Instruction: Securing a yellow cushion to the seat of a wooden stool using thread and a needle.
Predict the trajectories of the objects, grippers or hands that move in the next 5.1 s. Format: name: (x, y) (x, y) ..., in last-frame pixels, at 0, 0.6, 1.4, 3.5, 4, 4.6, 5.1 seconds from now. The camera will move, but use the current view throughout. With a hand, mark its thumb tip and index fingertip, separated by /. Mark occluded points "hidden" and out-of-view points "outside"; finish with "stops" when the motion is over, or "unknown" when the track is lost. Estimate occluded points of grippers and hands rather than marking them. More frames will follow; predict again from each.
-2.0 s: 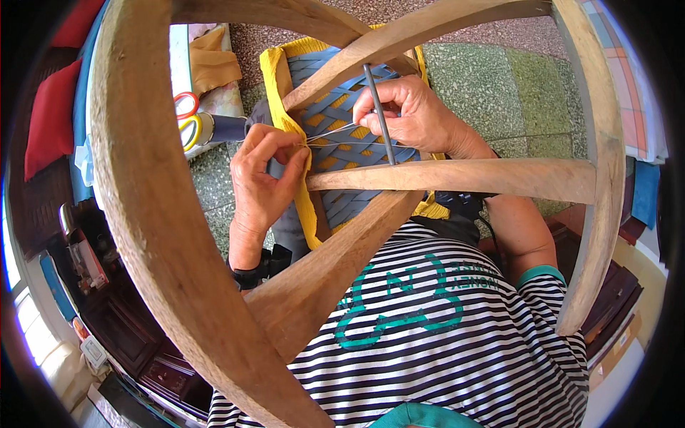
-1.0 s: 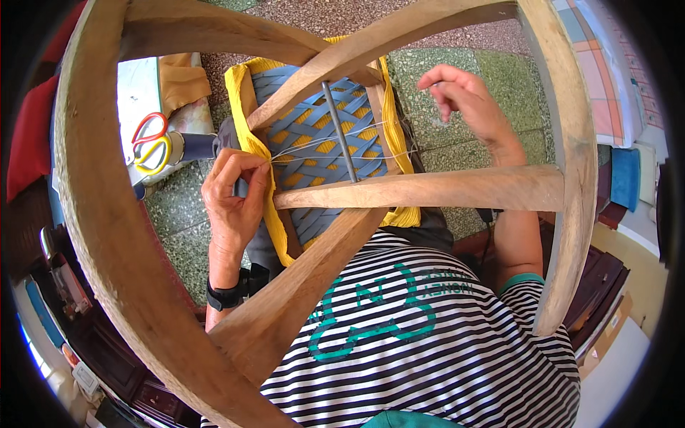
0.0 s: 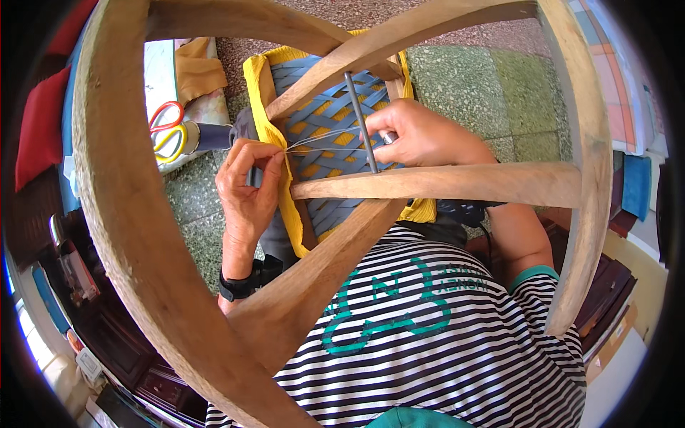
white thread with needle: (326, 137) (332, 139) (378, 120) (351, 133) (364, 129) stops
left hand: (279, 154)/(276, 153) (261, 160)/(256, 164) (261, 150)/(262, 155) (264, 140)/(258, 128) (289, 147)/(288, 144) (286, 155)/(283, 151) (284, 149)/(285, 145)
right hand: (375, 156)/(367, 143) (385, 154)/(386, 155) (475, 68)/(471, 79) (428, 117)/(424, 135) (440, 116)/(433, 136) (435, 115)/(428, 133) unknown

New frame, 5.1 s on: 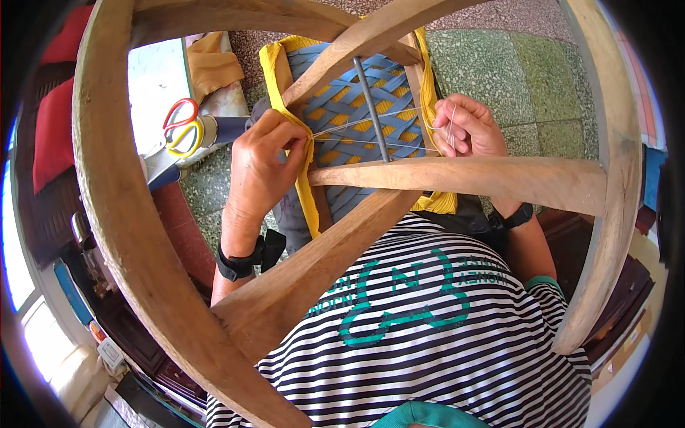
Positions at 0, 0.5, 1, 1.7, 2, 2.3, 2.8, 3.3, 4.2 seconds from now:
white thread with needle: (380, 118) (408, 118) (410, 112) (378, 118) (389, 115) (419, 112) (429, 112) (426, 112) (420, 111)
left hand: (300, 141)/(301, 137) (317, 138)/(315, 127) (342, 132)/(347, 124) (279, 115)/(276, 111) (318, 131)/(316, 124) (384, 143)/(394, 132) (412, 112)/(412, 100) stops

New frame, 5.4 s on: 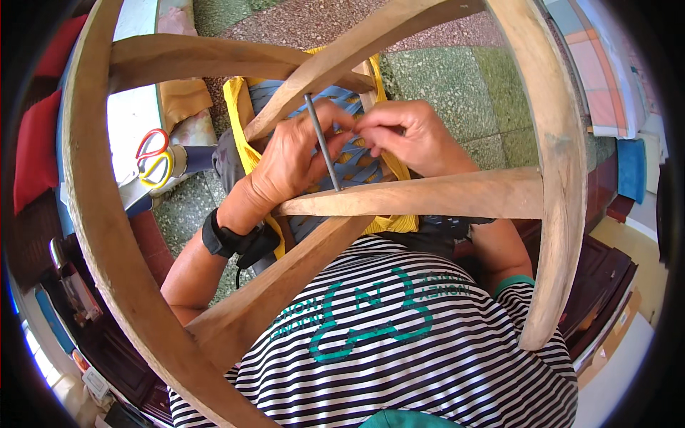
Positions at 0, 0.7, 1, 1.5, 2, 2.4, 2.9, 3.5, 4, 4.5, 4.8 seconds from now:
white thread with needle: (358, 133) (355, 120) (352, 136) (359, 121) (351, 128) (415, 125) (437, 126) (438, 123) (439, 118) (445, 117) (445, 119)
left hand: (342, 138)/(348, 119) (276, 167)/(278, 172) (276, 150)/(287, 162) (266, 162)/(266, 161) (230, 170)/(228, 171) (322, 174)/(323, 156) (345, 156)/(354, 122) (358, 141)/(353, 142) (349, 130)/(345, 138) (355, 126)/(359, 111) (370, 142)/(373, 129)
right hand: (365, 132)/(356, 131) (495, 64)/(475, 55) (438, 91)/(424, 96) (488, 81)/(468, 74) (479, 84)/(455, 84) (624, 105)/(625, 98) unknown

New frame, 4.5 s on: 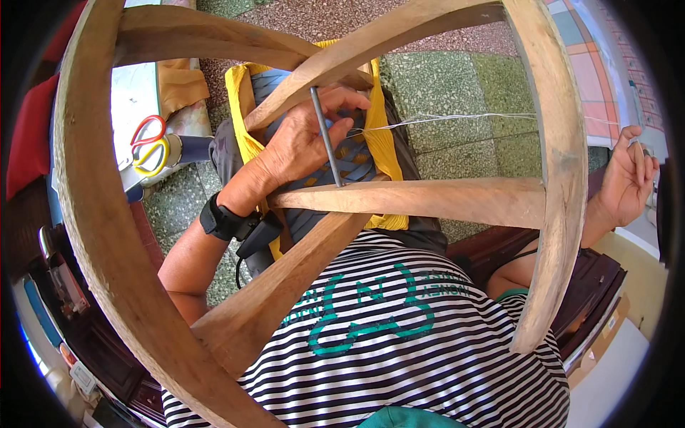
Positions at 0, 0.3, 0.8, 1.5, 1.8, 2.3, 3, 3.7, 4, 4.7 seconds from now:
white thread with needle: (444, 118) (444, 120) (442, 124) (401, 133) (319, 143) (341, 137) (338, 141) (332, 144) (334, 138) (311, 148)
left hand: (356, 121)/(360, 107) (369, 138)/(372, 125) (347, 96)/(360, 100) (246, 152)/(255, 136) (241, 168)/(235, 159) (283, 150)/(267, 154) (247, 147)/(253, 154) (268, 163)/(270, 156) (265, 158)/(262, 158) (280, 164)/(274, 145)
right hand: (650, 166)/(654, 170) (650, 166)/(654, 169) (648, 170)/(651, 172) (613, 148)/(609, 133) (412, 122)/(406, 106) (393, 135)/(392, 131) (416, 146)/(419, 144) (427, 161)/(429, 158) (429, 102)/(431, 100) (358, 91)/(353, 88)

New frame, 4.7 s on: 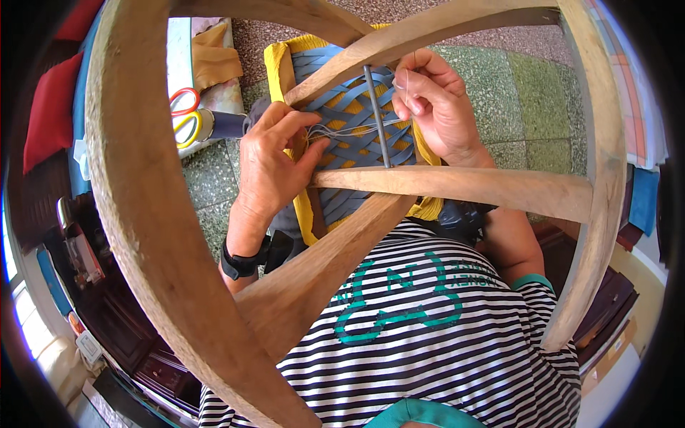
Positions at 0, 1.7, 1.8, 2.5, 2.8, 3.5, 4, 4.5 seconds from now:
white thread with needle: (353, 129) (317, 135) (316, 136) (310, 137) (312, 137) (309, 138) (318, 139) (312, 139)
left hand: (319, 144)/(314, 124) (301, 158)/(299, 161) (302, 159)/(300, 162) (294, 144)/(297, 133) (290, 142)/(291, 139) (280, 142)/(280, 140) (304, 153)/(297, 145) (296, 148)/(292, 146)
right hand: (405, 76)/(401, 73) (337, 136)/(335, 140) (333, 138)/(332, 141) (324, 126)/(322, 131) (304, 125)/(309, 127) (312, 127)/(316, 133) (312, 126)/(317, 134) (328, 131)/(336, 128)

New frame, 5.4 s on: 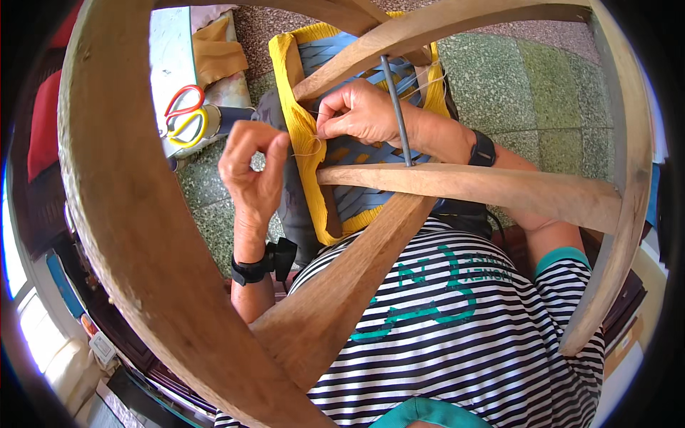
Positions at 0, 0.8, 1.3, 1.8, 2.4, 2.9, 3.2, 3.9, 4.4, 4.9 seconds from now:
white thread with needle: (310, 150) (321, 134) (322, 135) (320, 132) (316, 139) stops
left hand: (291, 134)/(287, 132) (303, 137)/(304, 130) (305, 136)/(305, 133) (298, 143)/(294, 143) (304, 143)/(297, 144) (304, 142)/(297, 145) (305, 142)/(297, 143) (301, 145)/(299, 148) stops
right hand: (316, 134)/(323, 135) (319, 125)/(323, 128) (321, 125)/(320, 131) (336, 115)/(333, 122) (333, 148)/(334, 149) stops

